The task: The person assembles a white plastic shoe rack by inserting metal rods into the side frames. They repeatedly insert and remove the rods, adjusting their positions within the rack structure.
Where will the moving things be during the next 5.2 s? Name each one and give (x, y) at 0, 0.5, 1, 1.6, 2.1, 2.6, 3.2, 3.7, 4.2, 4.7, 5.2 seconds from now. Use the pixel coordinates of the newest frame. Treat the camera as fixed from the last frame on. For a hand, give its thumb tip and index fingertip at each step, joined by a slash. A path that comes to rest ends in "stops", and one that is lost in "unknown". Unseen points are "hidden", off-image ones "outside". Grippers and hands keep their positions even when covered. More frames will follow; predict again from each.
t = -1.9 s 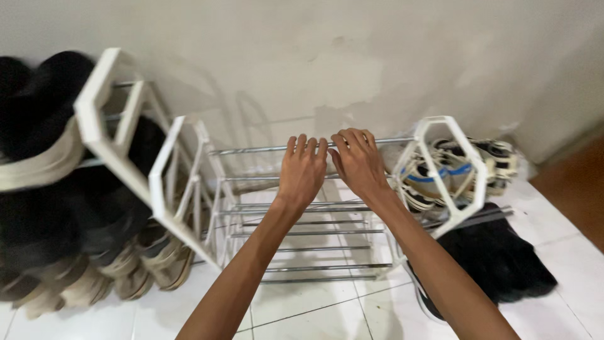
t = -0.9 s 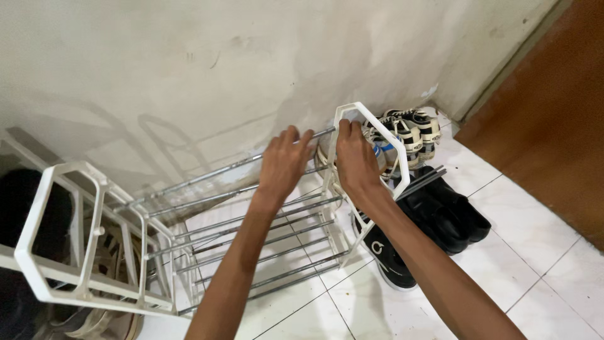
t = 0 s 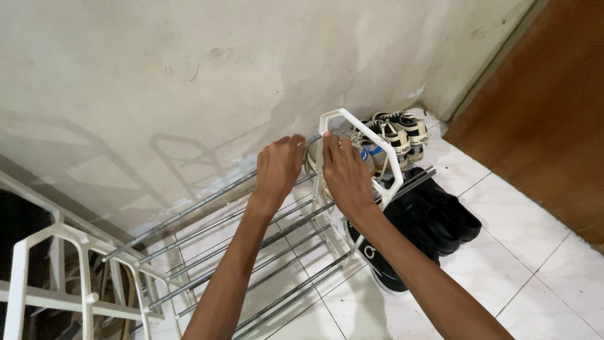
chrome metal rod: (215, 195) (231, 215) (213, 230) (223, 239) (257, 270) (320, 243) (358, 225) (374, 210) (387, 200) (380, 196) (381, 197)
white plastic shoe rack with metal bars: (243, 257) (241, 257) (232, 252) (231, 246) stops
left hand: (304, 141)/(302, 145) (303, 141)/(301, 146) (295, 150)/(292, 151) (296, 177)/(296, 175) (332, 233)/(331, 227) (350, 233)/(350, 227) (359, 220)/(361, 215) (356, 225)/(360, 217) (351, 227)/(355, 215) (353, 226)/(355, 219) (352, 219)/(351, 207)
right hand: (335, 163)/(330, 131) (333, 161)/(328, 128) (321, 148)/(316, 117) (311, 180)/(306, 159) (353, 230)/(348, 214) (414, 215)/(405, 199) (389, 213)/(382, 199) (388, 211)/(380, 202) (390, 206)/(385, 199) (381, 207)/(373, 199) (377, 210)/(365, 199)

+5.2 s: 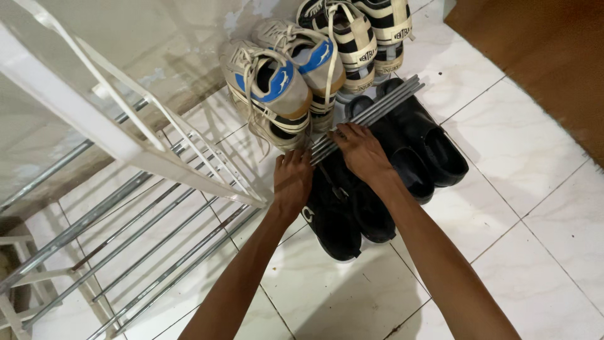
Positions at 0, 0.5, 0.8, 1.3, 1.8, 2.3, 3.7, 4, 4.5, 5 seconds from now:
left hand: (311, 166)/(309, 148) (320, 183)/(319, 165) (298, 213)/(300, 192) (233, 235)/(228, 208) (75, 283)/(34, 252) (7, 313)/outside outside outside outside (31, 268)/(18, 263)
right hand: (348, 149)/(332, 133) (335, 154)/(323, 139) (327, 169)/(315, 154) (272, 217)/(273, 210) (111, 253)/(84, 238) (33, 279)/(7, 273) outside outside outside (43, 257)/(36, 251)

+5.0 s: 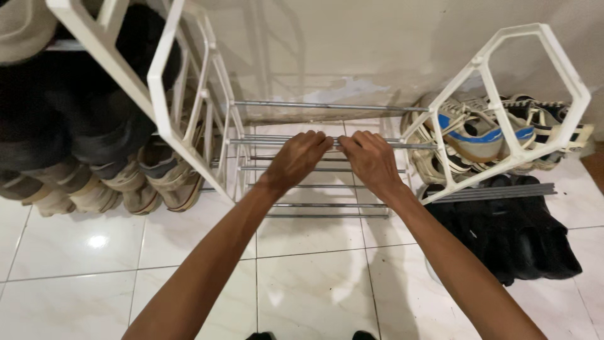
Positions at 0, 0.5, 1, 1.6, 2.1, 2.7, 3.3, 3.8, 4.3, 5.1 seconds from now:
white plastic shoe rack with metal bars: (328, 161) (328, 161) (328, 161) (328, 161) (328, 161) (328, 161) (328, 161) (335, 165) (339, 166) (352, 164)
left hand: (325, 150)/(328, 142) (326, 150)/(328, 151) (337, 150)/(338, 144) (343, 149)/(342, 145) (354, 147)/(355, 142) (356, 149)/(358, 142) (415, 159)/(422, 151) (426, 158)/(423, 155) (425, 161)/(420, 154) (430, 162)/(425, 150)
right hand: (339, 148)/(343, 143) (339, 149)/(344, 153) (348, 150)/(348, 142) (347, 146)/(350, 145) (376, 150)/(378, 142) (380, 148)/(381, 143) (445, 172)/(458, 145) (449, 173)/(461, 145) (449, 170)/(468, 147) (450, 167)/(463, 143)

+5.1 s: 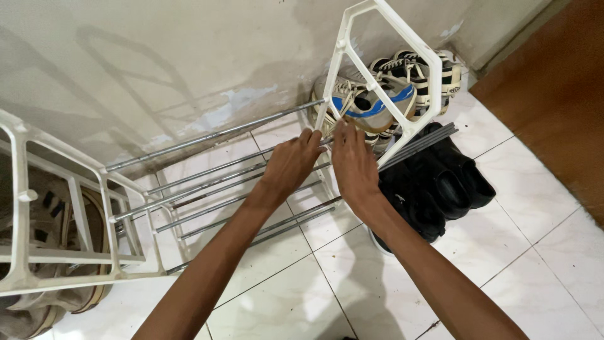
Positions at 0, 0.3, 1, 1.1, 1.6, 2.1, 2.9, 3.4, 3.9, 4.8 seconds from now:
left hand: (324, 151)/(316, 140) (300, 157)/(298, 146) (287, 155)/(286, 153) (284, 157)/(282, 156) (282, 158)/(281, 152) (285, 159)/(283, 154) (286, 160)/(287, 153) (281, 157)/(284, 148) (284, 161)/(285, 157) (290, 158)/(288, 153)
right hand: (345, 147)/(345, 121) (320, 159)/(312, 141) (292, 149)/(300, 152) (288, 149)/(296, 151) (292, 155)/(292, 151) (290, 155)/(294, 150) (292, 156)/(293, 152) (296, 152)/(299, 144) (291, 153)/(303, 155) (294, 152)/(297, 154)

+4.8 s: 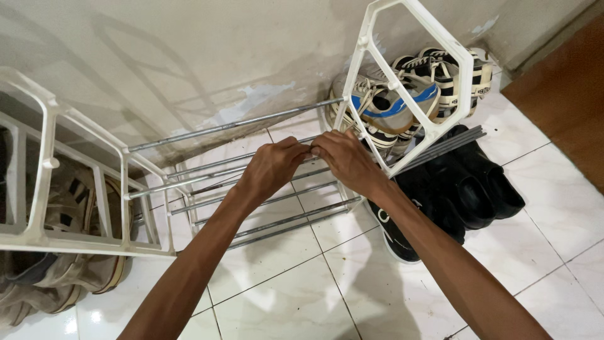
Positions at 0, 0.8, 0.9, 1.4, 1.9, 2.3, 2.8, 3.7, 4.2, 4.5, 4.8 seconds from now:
white plastic shoe rack with metal bars: (252, 180) (252, 180) (252, 180) (252, 180) (252, 180) (252, 180) (252, 180) (236, 192) stops
left hand: (308, 156)/(307, 151) (302, 159)/(304, 153) (300, 157)/(304, 152) (292, 155)/(295, 145) (302, 146)/(298, 140) (303, 150)/(302, 141) (247, 170)/(243, 158) (178, 231)/(152, 194) stops
right hand: (312, 150)/(316, 152) (314, 159)/(319, 148) (315, 155)/(324, 143) (312, 148)/(328, 136) (319, 144)/(325, 123) (321, 146)/(318, 137) (273, 166)/(272, 152) (189, 195)/(189, 192) (181, 190)/(193, 185) (182, 199)/(181, 190) (183, 193)/(179, 189)

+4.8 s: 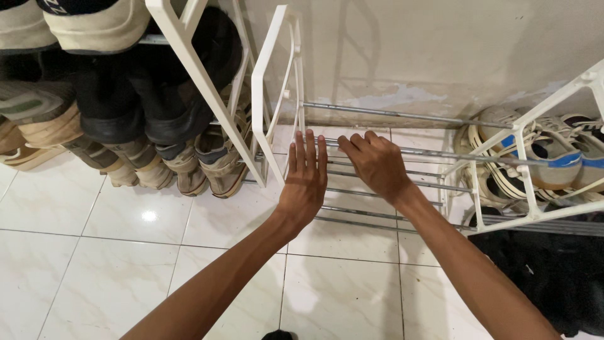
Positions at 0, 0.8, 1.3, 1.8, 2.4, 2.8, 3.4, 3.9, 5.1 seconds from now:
left hand: (311, 176)/(318, 138) (316, 177)/(326, 141) (312, 176)/(329, 139) (316, 175)/(328, 139) (315, 174)/(328, 139) (319, 173)/(327, 137) (315, 171)/(326, 136) (315, 170)/(325, 135) (310, 150)/(315, 126)

